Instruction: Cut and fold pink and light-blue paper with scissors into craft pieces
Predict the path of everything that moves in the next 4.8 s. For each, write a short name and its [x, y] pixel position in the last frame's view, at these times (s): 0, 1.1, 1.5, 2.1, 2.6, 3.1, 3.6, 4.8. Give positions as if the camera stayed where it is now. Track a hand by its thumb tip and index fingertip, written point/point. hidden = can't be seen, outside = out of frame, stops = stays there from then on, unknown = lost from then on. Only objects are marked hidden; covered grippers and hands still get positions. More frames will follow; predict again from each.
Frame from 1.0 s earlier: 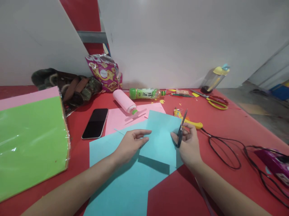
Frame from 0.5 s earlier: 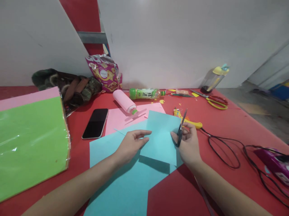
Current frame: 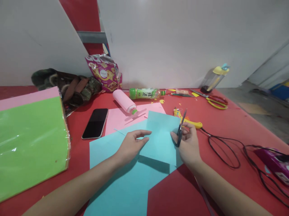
small light-blue paper piece: [161, 137] [144, 113] [138, 108] [146, 112] [146, 111] [146, 112] [146, 112] [151, 119]
black-handled scissors: [181, 130] [168, 135] [159, 148] stops
left hand: [149, 138]/[151, 134] [137, 123]/[138, 118] [136, 122]/[135, 113] [144, 129]/[142, 117] [142, 129]/[142, 117] [142, 129]/[142, 117] [142, 129]/[142, 117] [144, 134]/[148, 124]
right hand: [170, 133]/[182, 125] [167, 135]/[167, 133] [158, 150]/[156, 147] [158, 149]/[156, 147] [158, 150]/[156, 147] [155, 151]/[156, 147] [153, 151]/[156, 149] [157, 146]/[158, 150]

